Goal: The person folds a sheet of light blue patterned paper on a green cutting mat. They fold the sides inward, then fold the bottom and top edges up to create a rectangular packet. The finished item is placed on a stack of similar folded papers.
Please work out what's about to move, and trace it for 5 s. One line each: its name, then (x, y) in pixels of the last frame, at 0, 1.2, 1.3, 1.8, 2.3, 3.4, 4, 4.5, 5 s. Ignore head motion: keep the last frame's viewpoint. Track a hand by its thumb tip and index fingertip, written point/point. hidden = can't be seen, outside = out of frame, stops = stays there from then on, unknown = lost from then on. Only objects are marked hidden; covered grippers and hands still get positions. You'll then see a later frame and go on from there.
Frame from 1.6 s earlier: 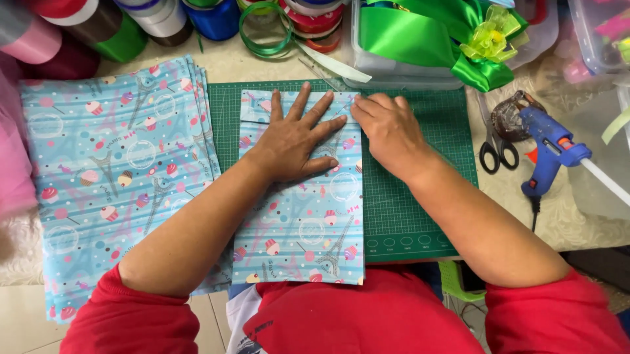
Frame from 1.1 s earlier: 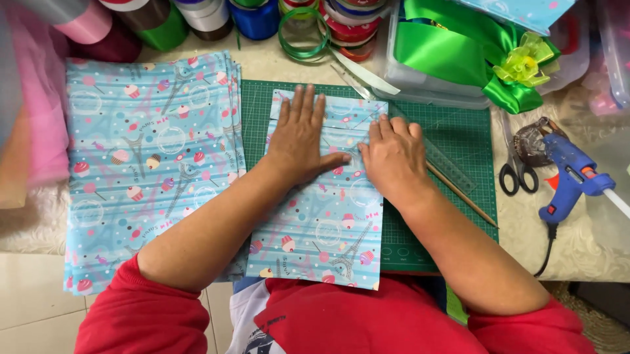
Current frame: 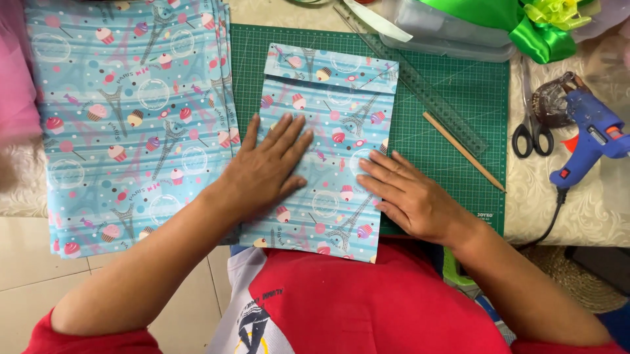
blue patterned folded paper bag: (321, 152) (323, 137) (325, 137) (324, 137) (322, 138) (323, 137) (322, 135) (309, 140) (269, 202)
left hand: (311, 183)/(307, 131) (355, 189)/(383, 144) (355, 189)/(383, 145) stops
right hand: (374, 205)/(356, 177) (398, 168)/(386, 158) (400, 174)/(386, 168) (400, 208)/(376, 200) (406, 158)/(380, 147) (397, 170)/(367, 166) (398, 161)/(388, 148) (348, 131)/(345, 129) (372, 163)/(360, 156)

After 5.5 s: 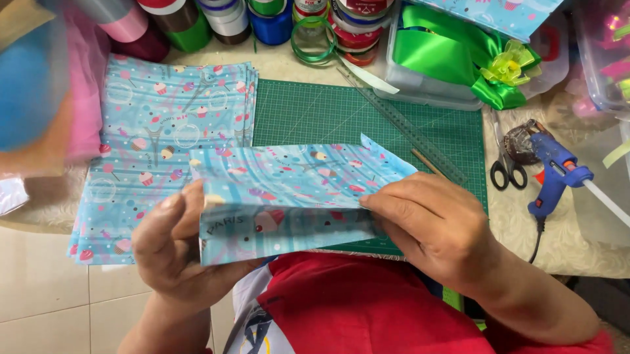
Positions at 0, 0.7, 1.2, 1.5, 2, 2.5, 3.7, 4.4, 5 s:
blue patterned folded paper bag: (300, 197) (310, 183) (316, 186) (317, 186) (315, 186) (316, 184) (260, 172) (318, 161) (329, 162)
left hand: (268, 244)/(176, 202) (287, 245)/(265, 203) (286, 243)/(239, 190) (294, 263)/(238, 185) (311, 268)/(261, 179) (310, 249)/(264, 187) (260, 290)/(272, 306) (338, 203)/(354, 177) (352, 189)/(379, 159)
right hand: (376, 211)/(367, 201) (356, 220)/(350, 213) (341, 240)/(346, 211) (345, 238)/(349, 211) (345, 240)/(347, 215) (347, 233)/(345, 217) (330, 240)/(331, 238) (373, 192)/(370, 189) (388, 187)/(381, 183)

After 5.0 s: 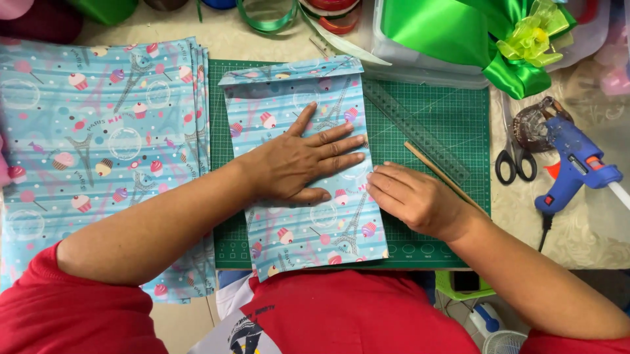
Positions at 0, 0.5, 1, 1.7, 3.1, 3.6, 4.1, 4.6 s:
left hand: (334, 197)/(365, 157) (330, 209)/(364, 157) (324, 220)/(367, 168) (324, 257)/(369, 205) (315, 213)/(269, 152) (285, 160)/(256, 107) (257, 135)/(259, 90) (276, 130)/(264, 93)
right hand: (375, 196)/(368, 188) (360, 179)/(354, 173) (383, 201)/(357, 195) (389, 245)/(360, 235) (336, 206)/(348, 160) (318, 146)/(337, 101) (334, 118)/(324, 76) (328, 114)/(323, 84)

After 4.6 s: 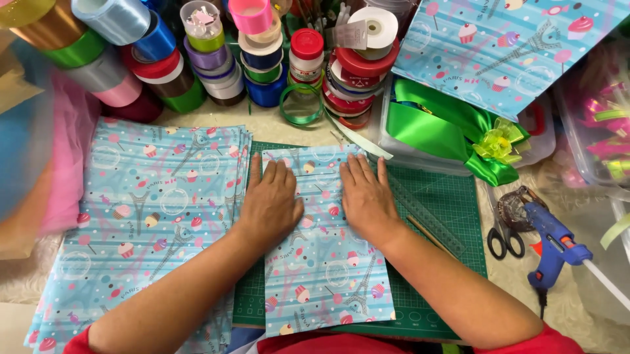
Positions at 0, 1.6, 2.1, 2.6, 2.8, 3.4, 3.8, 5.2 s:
blue patterned folded paper bag: (323, 241) (320, 240) (297, 199) (254, 242) hidden hidden hidden hidden
blue patterned paper bag with folded base: (502, 47) (517, 16) (422, 132) (357, 210) (336, 235) (346, 231) (351, 234) (318, 229)
left hand: (300, 198)/(293, 169) (299, 173)/(297, 157) (227, 190)/(221, 184) (273, 277)/(236, 223) (265, 276)/(238, 228) (294, 269)/(268, 228) (301, 257)/(272, 219) (291, 258)/(279, 219)
right hand: (343, 189)/(341, 165) outside unknown

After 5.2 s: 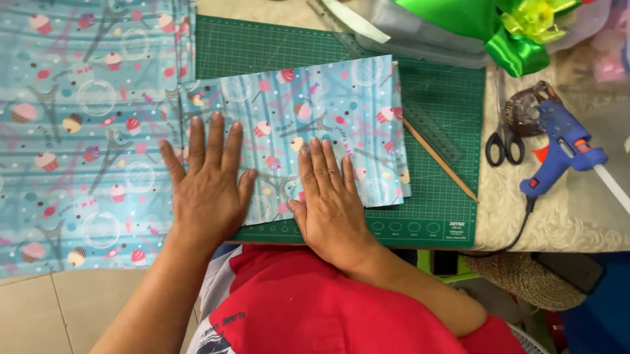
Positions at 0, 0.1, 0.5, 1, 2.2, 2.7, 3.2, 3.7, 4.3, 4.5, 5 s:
blue patterned paper bag with folded base: (290, 143) (290, 142) (293, 145) (290, 149) (290, 150) (292, 153) (283, 142) (282, 139) (287, 136) (287, 140) (279, 133)
wooden pencil: (440, 159) (440, 159) (440, 159) (440, 159) (440, 159) (434, 161) (464, 177) stops
left hand: (255, 172)/(238, 126) (258, 172)/(237, 128) (259, 175)/(232, 128) (265, 148)/(241, 85) (355, 83)/(345, 68) (355, 82)/(351, 74) (337, 69)/(325, 64) (334, 62)/(334, 45) (340, 37)/(339, 2) outside (206, 244)/(177, 216)
right hand: (288, 200)/(303, 152) (298, 200)/(316, 153) (318, 199)/(336, 150) (318, 200)/(343, 148) (319, 198)/(343, 146) (428, 159)/(424, 139) (418, 177)/(416, 162) (379, 179)/(374, 173) (294, 192)/(290, 144) stops

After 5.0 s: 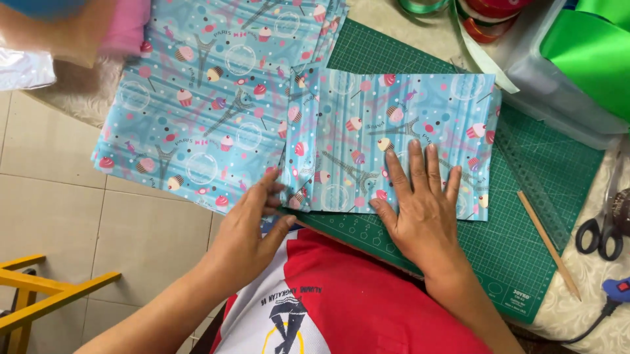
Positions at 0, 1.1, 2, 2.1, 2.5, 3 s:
left hand: (291, 217)/(274, 183) (301, 106)/(294, 70) (290, 97)/(285, 65) (289, 101)/(282, 68) (272, 145)/(275, 115) (272, 145)/(279, 115)
right hand: (373, 200)/(388, 153) (369, 200)/(387, 154) (294, 197)/(276, 166) stops

